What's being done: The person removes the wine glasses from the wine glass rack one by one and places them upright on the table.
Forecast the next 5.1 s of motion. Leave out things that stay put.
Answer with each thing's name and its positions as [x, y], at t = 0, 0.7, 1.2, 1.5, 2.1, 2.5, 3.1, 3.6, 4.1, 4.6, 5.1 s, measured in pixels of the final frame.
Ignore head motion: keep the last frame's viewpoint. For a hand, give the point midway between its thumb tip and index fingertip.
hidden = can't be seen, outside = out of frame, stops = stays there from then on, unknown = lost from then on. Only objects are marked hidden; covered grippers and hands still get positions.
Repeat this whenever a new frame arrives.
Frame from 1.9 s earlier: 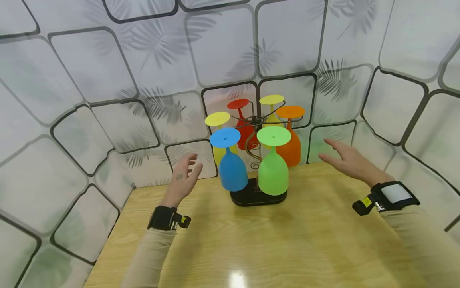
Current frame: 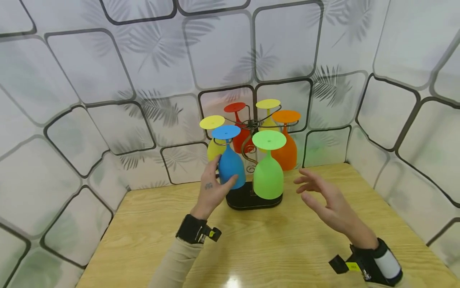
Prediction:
blue plastic wine glass: [231, 162] [237, 164] [237, 169] [233, 175] [235, 196] [238, 205] [238, 212] [243, 215] [239, 212] [237, 217] [237, 218]
left hand: [229, 164] [236, 167] [235, 172] [231, 178] [232, 194] [234, 201] [229, 203] [226, 203] stops
right hand: [300, 182] [295, 191] [288, 196] [278, 208] [252, 216] [248, 218] [242, 228] [247, 217] [244, 209] stops

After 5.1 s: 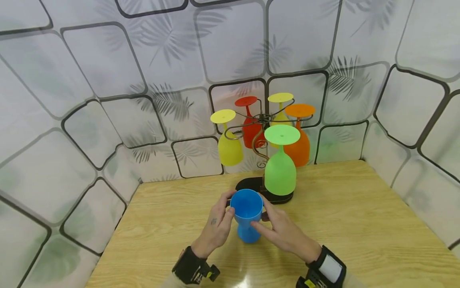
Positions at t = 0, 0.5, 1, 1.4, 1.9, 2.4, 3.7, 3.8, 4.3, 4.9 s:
green plastic wine glass: [280, 166] [280, 166] [280, 166] [280, 166] [280, 166] [279, 165] [276, 161] [277, 161] [286, 163] [288, 176]
left hand: [236, 198] [235, 197] [232, 194] [232, 178] [249, 166] [267, 169] [269, 160] [271, 160] [279, 163] [281, 178]
right hand: [252, 206] [251, 204] [260, 209] [294, 189] [296, 173] [283, 170] [280, 163] [282, 163] [291, 166] [293, 178]

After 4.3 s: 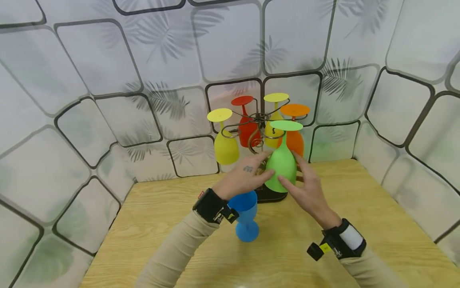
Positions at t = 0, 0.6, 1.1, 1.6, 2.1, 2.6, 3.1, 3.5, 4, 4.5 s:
green plastic wine glass: [282, 162] [283, 173] [283, 183] [283, 189] [282, 196] [285, 201] [285, 195] [282, 199] [275, 205] [274, 208]
left hand: [275, 162] [277, 176] [276, 183] [277, 186] [276, 188] [279, 185] [277, 183] [276, 191] [270, 195] [268, 197]
right hand: [286, 164] [288, 176] [297, 188] [289, 203] [286, 207] [289, 205] [287, 195] [284, 199] [278, 203] [275, 205]

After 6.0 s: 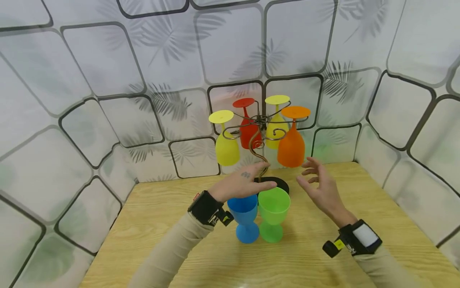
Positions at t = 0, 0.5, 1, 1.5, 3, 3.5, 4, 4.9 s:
orange plastic wine glass: [293, 142] [292, 142] [296, 143] [297, 145] [291, 140] [301, 143] [302, 151] [300, 170]
left hand: [273, 174] [283, 153] [287, 150] [286, 154] [282, 148] [290, 151] [290, 158] [292, 169]
right hand: [302, 168] [295, 144] [296, 144] [297, 148] [292, 141] [301, 144] [303, 152] [304, 169]

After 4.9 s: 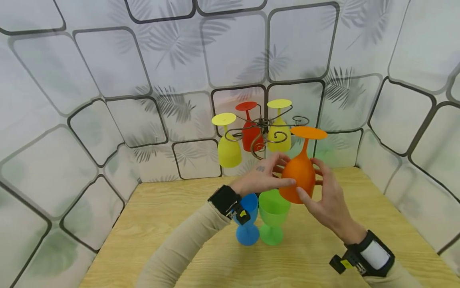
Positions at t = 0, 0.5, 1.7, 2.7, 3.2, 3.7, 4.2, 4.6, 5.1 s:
orange plastic wine glass: [300, 171] [300, 174] [308, 178] [303, 198] [302, 200] [301, 202] stops
left hand: [292, 171] [293, 172] [295, 164] [294, 186] [293, 198] [291, 199] [289, 199] [289, 198] [263, 175]
right hand: [305, 172] [312, 180] [313, 182] [305, 197] [303, 199] [303, 201] [301, 203] [301, 201] [310, 191]

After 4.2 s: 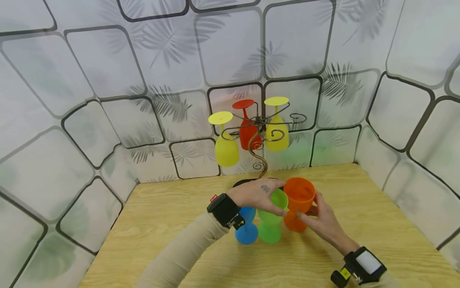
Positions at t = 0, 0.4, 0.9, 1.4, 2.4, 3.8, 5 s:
yellow plastic wine glass: [226, 144] [226, 144] [226, 144] [226, 144] [226, 141] [234, 144] [221, 154]
left hand: [287, 198] [287, 197] [260, 174] [227, 146] [225, 136] [235, 140] [220, 149]
right hand: [300, 201] [299, 200] [308, 190] [306, 175] [291, 181] [295, 185] [298, 188]

